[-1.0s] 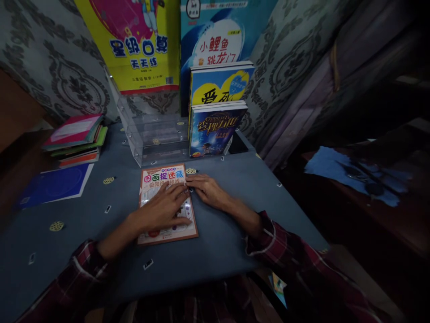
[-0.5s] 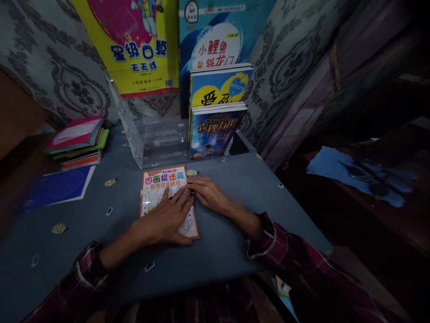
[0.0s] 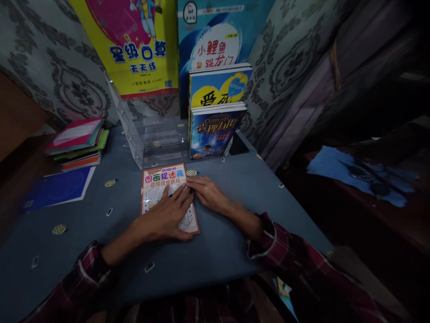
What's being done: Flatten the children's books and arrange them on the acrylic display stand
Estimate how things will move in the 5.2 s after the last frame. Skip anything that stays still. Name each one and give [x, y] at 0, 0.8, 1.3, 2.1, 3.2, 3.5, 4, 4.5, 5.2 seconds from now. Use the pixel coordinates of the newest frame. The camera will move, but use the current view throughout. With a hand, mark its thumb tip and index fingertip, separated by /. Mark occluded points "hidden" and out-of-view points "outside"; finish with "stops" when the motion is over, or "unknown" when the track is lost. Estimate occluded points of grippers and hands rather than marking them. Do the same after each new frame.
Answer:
left hand: [194, 236]/[196, 196] [194, 230]/[195, 200] [193, 230]/[194, 205] [194, 229]/[196, 211] [189, 230]/[194, 219] [187, 231]/[194, 225] [184, 238]/[192, 226] [173, 244]/[185, 230] [142, 250]/[160, 237]
right hand: [194, 191]/[183, 186] [196, 186]/[182, 180] [197, 188]/[182, 183] [196, 189]/[182, 187] [203, 218]/[187, 210] [205, 227]/[187, 220] [207, 233]/[190, 228] stops

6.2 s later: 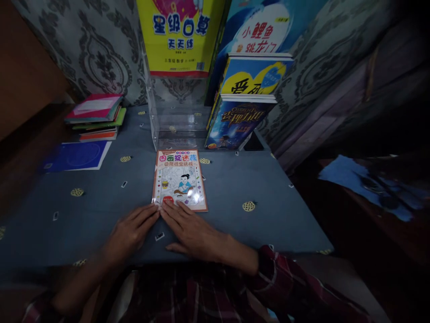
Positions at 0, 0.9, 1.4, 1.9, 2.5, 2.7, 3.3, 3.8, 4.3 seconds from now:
left hand: [146, 221]/[162, 213] [144, 219]/[160, 215] [151, 195]/[161, 192] [158, 168]/[163, 165] [164, 170]/[165, 159] [164, 170]/[165, 159] [164, 170]/[165, 159] [165, 171]/[165, 159] [165, 169]/[165, 163]
right hand: [163, 250]/[157, 211] [196, 242]/[189, 208] [198, 240]/[189, 208] [198, 240]/[189, 210] [175, 214]/[169, 192] [176, 199]/[171, 180] [189, 172]/[189, 159] [192, 170]/[189, 158] [194, 170]/[190, 160]

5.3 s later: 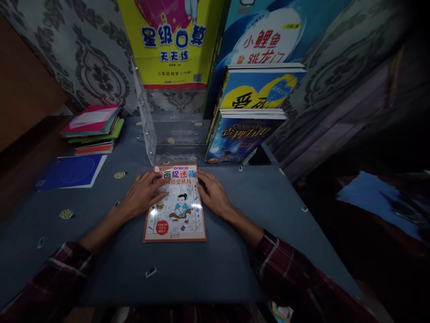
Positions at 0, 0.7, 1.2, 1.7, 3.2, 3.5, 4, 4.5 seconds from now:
left hand: [166, 191]/[169, 180] [182, 194]/[184, 181] [193, 213]/[197, 196] [194, 219]/[199, 201] [191, 190]/[192, 176] [193, 218]/[194, 197] [200, 237]/[197, 213] [171, 202]/[169, 189]
right hand: [198, 184]/[190, 173] [203, 182]/[194, 172] [203, 182]/[193, 172] [202, 183]/[191, 177] [199, 185]/[190, 173] [199, 185]/[191, 173] [198, 187]/[189, 177] [197, 188]/[186, 182]

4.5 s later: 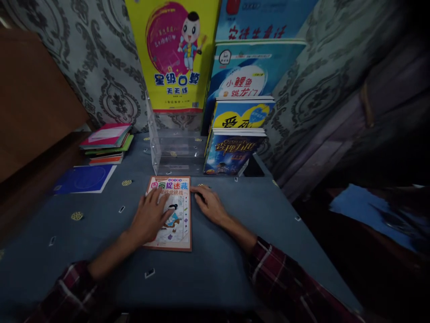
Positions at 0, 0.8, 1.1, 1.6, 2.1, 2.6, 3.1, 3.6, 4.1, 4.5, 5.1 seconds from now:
orange-bordered children's picture puzzle book: [167, 212] [166, 221] [159, 223] [163, 216] [163, 216] [163, 216] [157, 219] stops
left hand: [171, 208]/[170, 196] [166, 209]/[170, 197] [178, 212]/[178, 206] [195, 214]/[190, 214] [194, 213]/[190, 215] [185, 206]/[187, 203] [174, 190]/[180, 183] [174, 190]/[181, 182] [174, 190]/[181, 182] [179, 196]/[187, 190] [170, 236]/[183, 226]
right hand: [196, 196]/[186, 190] [196, 188]/[190, 185] [205, 198]/[198, 195] [207, 198]/[199, 195] [209, 196]/[201, 192] [204, 205]/[197, 205] [185, 201]/[178, 197] [182, 200]/[175, 189] [195, 213]/[184, 203] [201, 220]/[189, 210] [201, 220]/[189, 211]

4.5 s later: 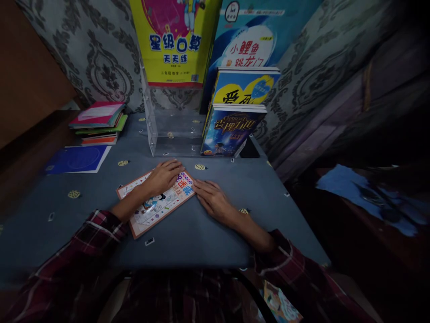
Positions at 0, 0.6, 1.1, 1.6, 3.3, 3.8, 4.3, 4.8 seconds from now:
orange-bordered children's picture puzzle book: [157, 197] [157, 197] [155, 196] [155, 201] [169, 158] [169, 155] [167, 140] [164, 129]
left hand: [177, 175]/[185, 169] [169, 211]/[181, 202] [143, 186]/[144, 175] [154, 173]/[147, 178] [144, 150]/[155, 156] [150, 166]/[160, 160] [150, 150]/[152, 150] [139, 115]/[144, 116]
right hand: [198, 196]/[187, 188] [199, 197]/[187, 188] [195, 197]/[188, 194] [183, 207]/[177, 206] [196, 162]/[194, 158] [195, 162]/[190, 162] [194, 149]/[188, 153] [193, 127]/[190, 116]

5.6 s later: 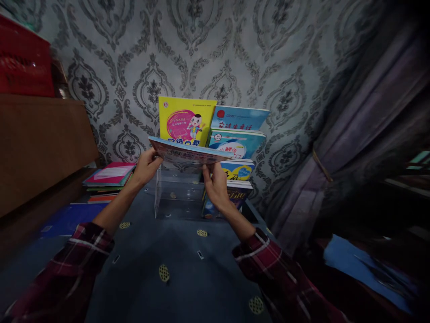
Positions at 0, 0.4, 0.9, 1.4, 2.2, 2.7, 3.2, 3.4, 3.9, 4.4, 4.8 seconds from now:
orange-bordered children's picture puzzle book: [187, 156] [180, 149] [182, 150] [182, 153] stops
left hand: [164, 157]/[169, 154] [162, 159]/[167, 151] [161, 157]/[162, 156] [161, 157]/[161, 160] [160, 153]/[160, 157] [162, 155]/[160, 153] [165, 156]/[158, 147] [162, 153]/[160, 153] [158, 146]/[162, 151] [158, 149]/[161, 157] [158, 151]/[161, 159]
right hand: [204, 165]/[201, 160] [198, 161]/[196, 156] [195, 164]/[203, 146] [194, 171]/[197, 152] [192, 174]/[193, 158] [188, 174]/[184, 165] [187, 172]/[182, 166] [189, 171]/[184, 166] [194, 169]/[189, 161] [194, 172]/[189, 165] [193, 176]/[188, 169]

